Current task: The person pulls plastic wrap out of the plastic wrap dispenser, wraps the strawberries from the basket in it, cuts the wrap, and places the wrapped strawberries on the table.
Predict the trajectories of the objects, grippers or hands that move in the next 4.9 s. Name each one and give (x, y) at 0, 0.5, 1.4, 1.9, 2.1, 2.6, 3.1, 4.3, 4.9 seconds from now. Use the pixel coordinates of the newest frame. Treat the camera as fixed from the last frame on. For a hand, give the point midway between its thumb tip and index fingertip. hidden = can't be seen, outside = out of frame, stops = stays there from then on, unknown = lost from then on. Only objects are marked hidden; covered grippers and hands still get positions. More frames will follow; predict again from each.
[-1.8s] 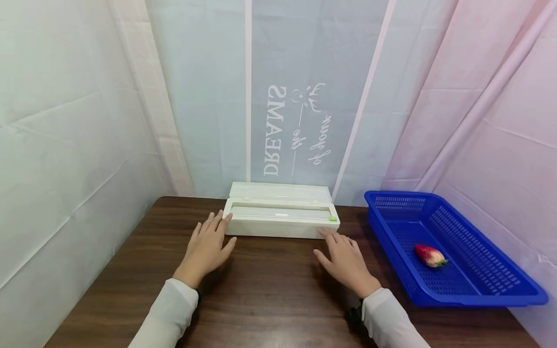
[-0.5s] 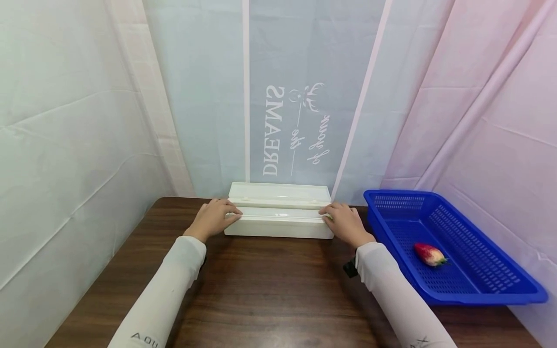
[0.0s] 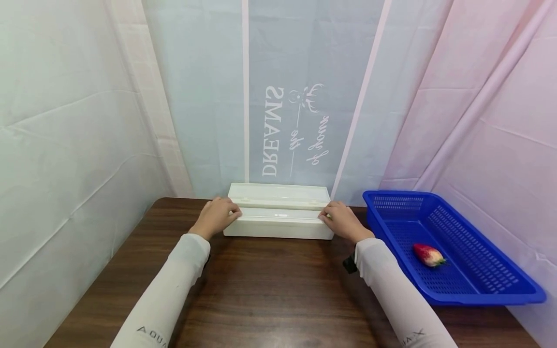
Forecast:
clear plastic wrap sheet: (280, 216) (280, 214) (280, 211) (280, 209) (281, 208) (280, 206) (281, 204) (282, 199) (282, 197)
left hand: (244, 217) (244, 213) (242, 205) (241, 201) (241, 199) (241, 196) (242, 197) (242, 183) (242, 178)
right hand: (325, 220) (324, 221) (325, 209) (326, 205) (327, 203) (327, 199) (328, 195) (331, 187) (334, 183)

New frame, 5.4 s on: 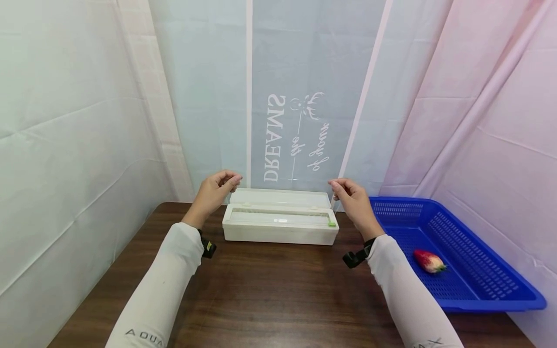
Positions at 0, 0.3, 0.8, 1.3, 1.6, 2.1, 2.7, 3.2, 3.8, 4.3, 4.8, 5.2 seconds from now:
clear plastic wrap sheet: (284, 199) (284, 198) (284, 196) (284, 194) (285, 193) (285, 190) (286, 188) (285, 187) (286, 184) (286, 182) stops
left hand: (244, 178) (243, 176) (242, 172) (241, 168) (241, 166) (240, 162) (239, 157) (238, 154) (237, 151) (237, 147) (236, 144) (236, 141)
right hand: (336, 183) (337, 181) (339, 177) (342, 174) (344, 171) (347, 167) (350, 163) (351, 161) (351, 158) (353, 154) (356, 151) (357, 148)

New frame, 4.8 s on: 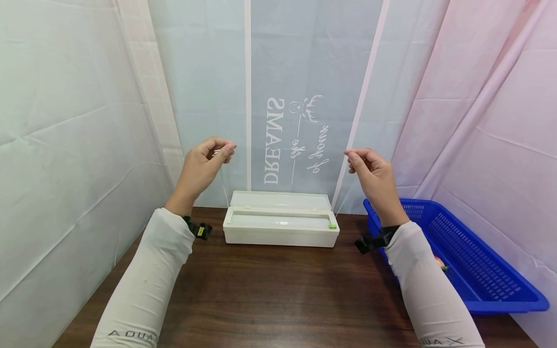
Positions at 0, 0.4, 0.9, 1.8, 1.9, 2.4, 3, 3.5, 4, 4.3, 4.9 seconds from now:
clear plastic wrap sheet: (285, 182) (285, 181) (286, 178) (286, 177) (286, 177) (286, 177) (288, 182) (288, 192) (290, 203) (289, 210) (288, 231)
left hand: (236, 147) (235, 145) (235, 141) (234, 139) (235, 138) (234, 139) (233, 148) (228, 166) (228, 183) (228, 190) (234, 204)
right hand: (354, 153) (355, 150) (357, 146) (359, 144) (359, 143) (360, 145) (365, 155) (369, 174) (374, 195) (372, 203) (359, 223)

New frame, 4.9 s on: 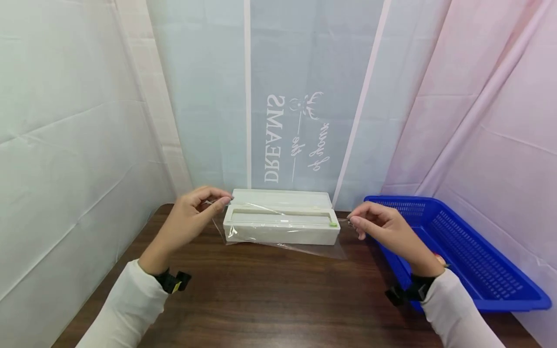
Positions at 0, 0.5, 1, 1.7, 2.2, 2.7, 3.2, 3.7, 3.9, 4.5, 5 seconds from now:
clear plastic wrap sheet: (285, 230) (283, 246) (283, 257) (283, 268) (283, 276) (282, 289) (282, 289) (282, 289) (283, 287) (281, 281) (281, 279)
left hand: (231, 203) (235, 232) (241, 261) (239, 290) (238, 306) (243, 289) (254, 257) (255, 255) (251, 255) (246, 254) (240, 255)
right hand: (358, 223) (349, 245) (345, 271) (341, 295) (339, 310) (332, 299) (323, 261) (327, 252) (327, 255) stops

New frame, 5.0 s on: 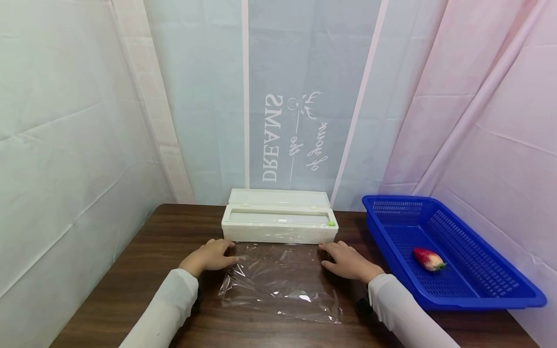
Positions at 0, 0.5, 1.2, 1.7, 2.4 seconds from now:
left hand: (239, 255) (241, 250) (250, 246) stops
right hand: (326, 257) (325, 256) (330, 238) (358, 214) (395, 215)

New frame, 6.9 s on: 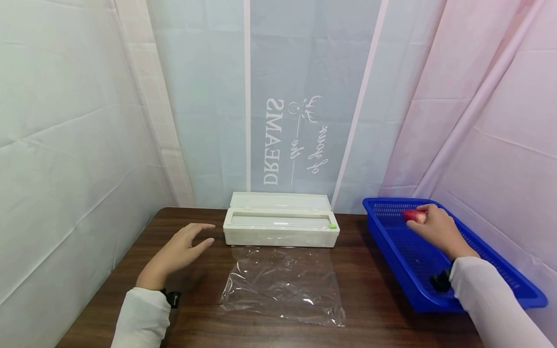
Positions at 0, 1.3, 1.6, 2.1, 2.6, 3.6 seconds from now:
red and white strawberry: (415, 217) (365, 208) (352, 215) (327, 228) (316, 238) (296, 255)
left hand: (215, 235) (225, 236) (231, 239) (245, 244) (255, 250) (285, 260)
right hand: (420, 216) (369, 208) (356, 215) (332, 230) (319, 242) (300, 260)

